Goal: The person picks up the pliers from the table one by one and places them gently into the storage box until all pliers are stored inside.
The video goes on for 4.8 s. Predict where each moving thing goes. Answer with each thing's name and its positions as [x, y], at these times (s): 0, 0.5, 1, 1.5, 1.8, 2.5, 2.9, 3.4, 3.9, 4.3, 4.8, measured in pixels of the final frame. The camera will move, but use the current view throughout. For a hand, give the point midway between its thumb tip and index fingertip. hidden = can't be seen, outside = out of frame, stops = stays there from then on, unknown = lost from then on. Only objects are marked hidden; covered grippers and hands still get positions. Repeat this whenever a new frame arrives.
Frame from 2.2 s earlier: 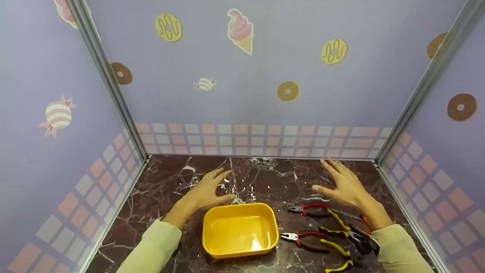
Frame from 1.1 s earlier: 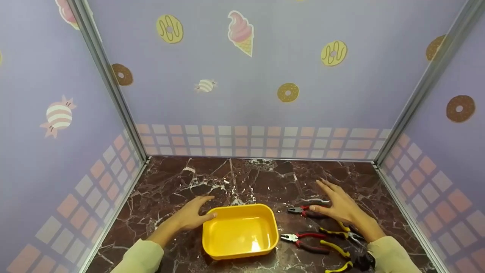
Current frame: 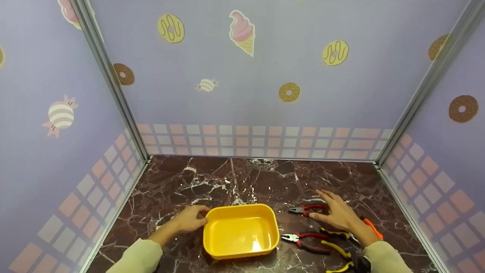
red and black pliers with grey jaws: [305, 210] [305, 210] [305, 210] [305, 210] [305, 210] [305, 210] [305, 210] [305, 210] [305, 210] [301, 207] [294, 204]
right hand: [311, 198] [311, 200] [309, 205] [309, 208] [313, 208] [310, 208] [310, 207] [311, 210] [311, 212] [307, 208] [299, 203]

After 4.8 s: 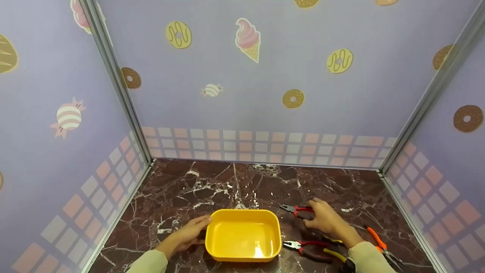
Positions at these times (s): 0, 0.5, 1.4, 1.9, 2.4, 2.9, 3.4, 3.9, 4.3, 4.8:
red and black pliers with grey jaws: [296, 211] [291, 209] [285, 210] [282, 210] [281, 210] [278, 209] [273, 212] [272, 213] [271, 213] [267, 213]
right hand: [301, 210] [296, 209] [290, 209] [287, 209] [286, 208] [283, 207] [277, 210] [275, 211] [274, 210] [270, 211]

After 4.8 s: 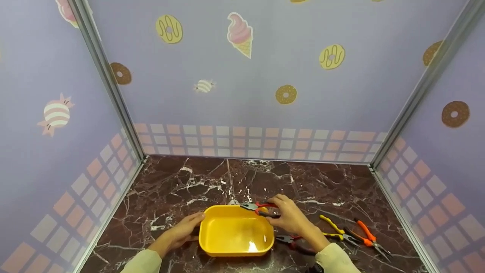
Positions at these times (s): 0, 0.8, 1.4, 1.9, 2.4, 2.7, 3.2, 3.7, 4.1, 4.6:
red and black pliers with grey jaws: [260, 209] [254, 214] [246, 216] [243, 219] [240, 221] [239, 221] [237, 222] stops
right hand: [263, 206] [258, 211] [250, 213] [246, 216] [243, 219] [242, 220] [240, 220] stops

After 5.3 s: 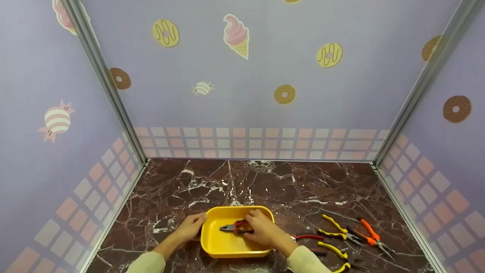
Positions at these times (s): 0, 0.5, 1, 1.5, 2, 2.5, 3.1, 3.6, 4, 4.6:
right hand: [242, 225] [243, 226] [242, 228] [241, 226] [242, 222] [252, 218] [264, 217] [270, 218] [275, 219] [288, 226]

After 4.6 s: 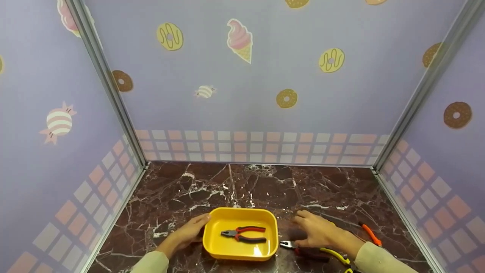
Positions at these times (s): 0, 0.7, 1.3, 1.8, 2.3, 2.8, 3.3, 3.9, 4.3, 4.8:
red and black pliers with shiny jaws: [299, 247] [299, 247] [299, 247] [299, 247] [299, 248] [300, 246] [300, 247] [300, 245] [299, 240] [298, 230]
right hand: [290, 231] [299, 240] [302, 243] [302, 244] [302, 246] [303, 247] [303, 245] [305, 242] [304, 237] [303, 229]

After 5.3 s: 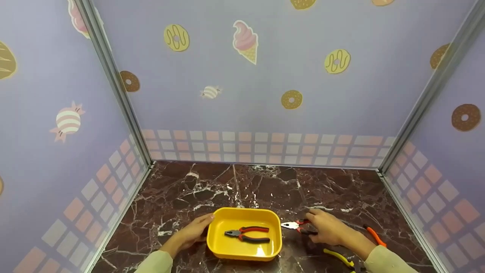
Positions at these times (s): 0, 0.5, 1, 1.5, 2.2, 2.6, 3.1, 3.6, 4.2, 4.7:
red and black pliers with shiny jaws: [302, 227] [302, 225] [301, 222] [293, 220] [284, 219] [279, 220] [270, 226] [263, 229] [257, 233] [252, 235]
right hand: [305, 225] [304, 224] [303, 222] [295, 219] [286, 216] [279, 218] [272, 223] [265, 226] [259, 229] [254, 232]

